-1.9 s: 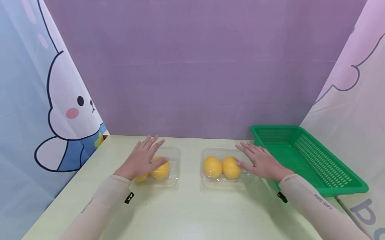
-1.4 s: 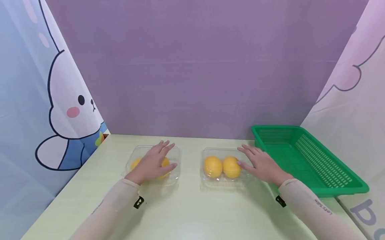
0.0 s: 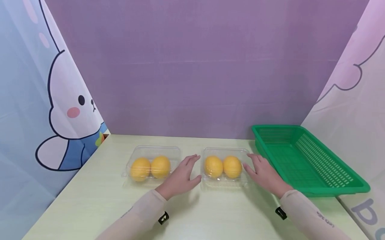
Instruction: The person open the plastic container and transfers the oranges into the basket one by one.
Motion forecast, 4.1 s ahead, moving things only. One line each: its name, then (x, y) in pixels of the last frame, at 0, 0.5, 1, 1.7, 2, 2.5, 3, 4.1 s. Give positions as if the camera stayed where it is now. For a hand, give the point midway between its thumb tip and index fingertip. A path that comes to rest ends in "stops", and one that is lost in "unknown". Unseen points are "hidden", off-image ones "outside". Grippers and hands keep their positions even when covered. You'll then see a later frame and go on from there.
left hand: (199, 166) (201, 170) (203, 172) (205, 175) (205, 175) (206, 174) stops

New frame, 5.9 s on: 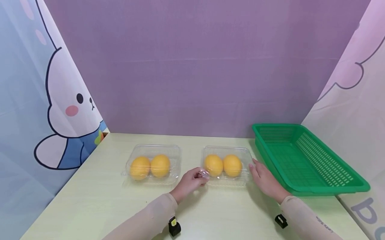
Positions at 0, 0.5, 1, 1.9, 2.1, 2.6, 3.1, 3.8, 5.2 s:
left hand: (208, 178) (206, 175) (204, 174) stops
right hand: (251, 161) (251, 162) (250, 161) (250, 162) (250, 163) (248, 171) (249, 175) (250, 175) (253, 175)

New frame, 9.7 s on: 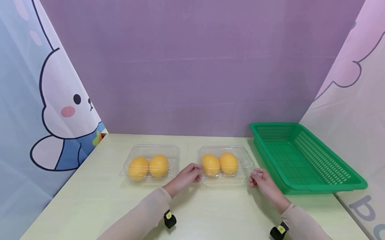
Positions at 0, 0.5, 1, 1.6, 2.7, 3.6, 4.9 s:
left hand: (201, 171) (201, 170) (200, 170) (198, 165) (200, 163) (200, 150) (200, 138)

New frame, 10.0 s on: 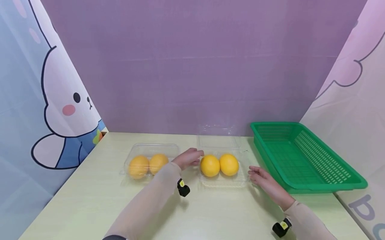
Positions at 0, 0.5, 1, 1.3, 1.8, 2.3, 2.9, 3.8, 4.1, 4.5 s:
left hand: (199, 153) (199, 155) (198, 159) stops
right hand: (250, 171) (250, 171) (250, 171) (249, 171) (250, 171) (252, 167) (248, 162) (239, 157) (236, 156) (234, 156)

